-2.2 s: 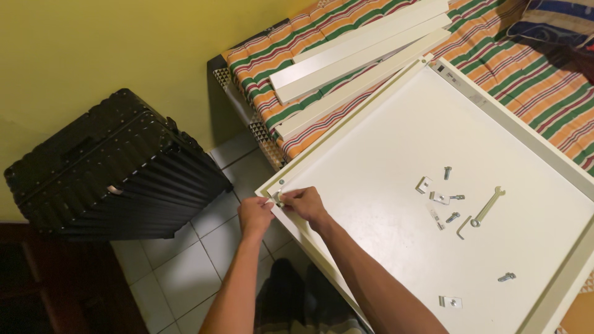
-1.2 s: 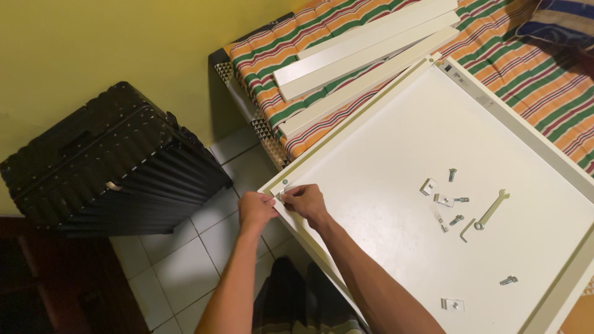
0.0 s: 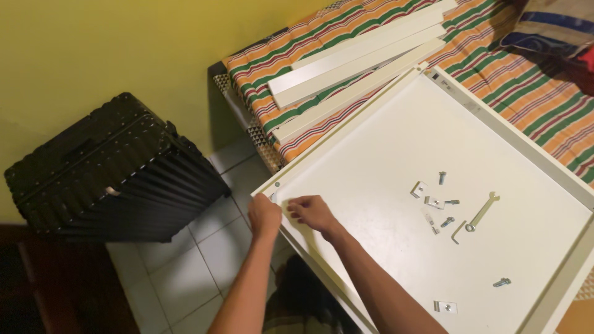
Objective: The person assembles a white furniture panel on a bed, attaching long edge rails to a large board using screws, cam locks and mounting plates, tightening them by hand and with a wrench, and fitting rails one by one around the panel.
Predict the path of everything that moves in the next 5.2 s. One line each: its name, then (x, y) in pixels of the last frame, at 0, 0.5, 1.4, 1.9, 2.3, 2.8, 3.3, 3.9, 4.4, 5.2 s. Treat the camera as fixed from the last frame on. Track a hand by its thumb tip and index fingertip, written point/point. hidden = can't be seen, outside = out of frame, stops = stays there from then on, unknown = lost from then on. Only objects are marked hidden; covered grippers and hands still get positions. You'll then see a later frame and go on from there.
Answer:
small metal mounting plate: (419, 189) (407, 183) (413, 270) outside outside outside outside outside outside outside
left hand: (271, 204)/(267, 201) (368, 225)/(363, 212) (408, 274)/(405, 268) outside outside outside outside outside outside outside
right hand: (293, 206)/(290, 206) (395, 198)/(397, 191) (421, 280)/(434, 267) outside outside outside outside outside outside outside

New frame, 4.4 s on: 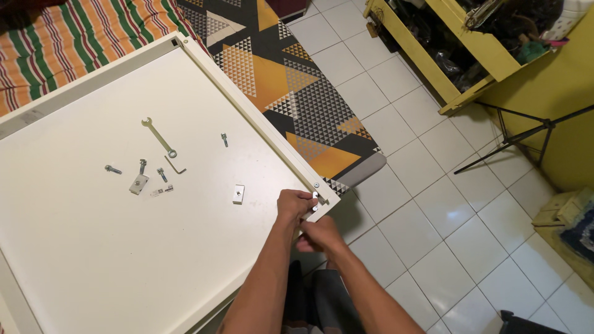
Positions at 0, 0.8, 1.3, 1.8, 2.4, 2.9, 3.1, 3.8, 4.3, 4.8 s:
right hand: (298, 217)/(299, 223) (298, 216)/(297, 223) (299, 216)/(298, 223) (300, 213)/(297, 221) (301, 221)/(299, 228) (303, 221)/(303, 234) stops

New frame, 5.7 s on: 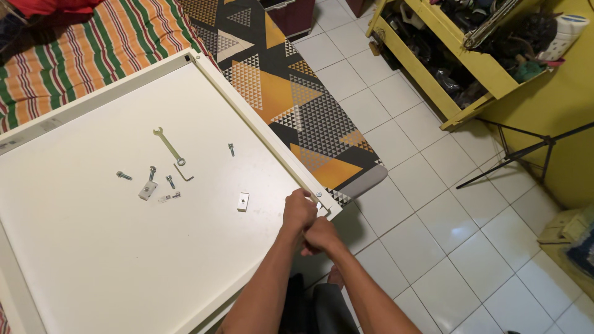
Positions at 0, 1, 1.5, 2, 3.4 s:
small metal mounting plate: (243, 201) (243, 201) (240, 194) (209, 155) (181, 46)
left hand: (313, 206)/(308, 197) (301, 203)/(296, 193) (212, 206)/(210, 205) (199, 179)/(197, 172) (169, 60)/(174, 60)
right hand: (304, 227)/(304, 241) (301, 232)/(305, 237) (238, 208)/(240, 193) (208, 164)/(207, 152) (187, 49)/(184, 46)

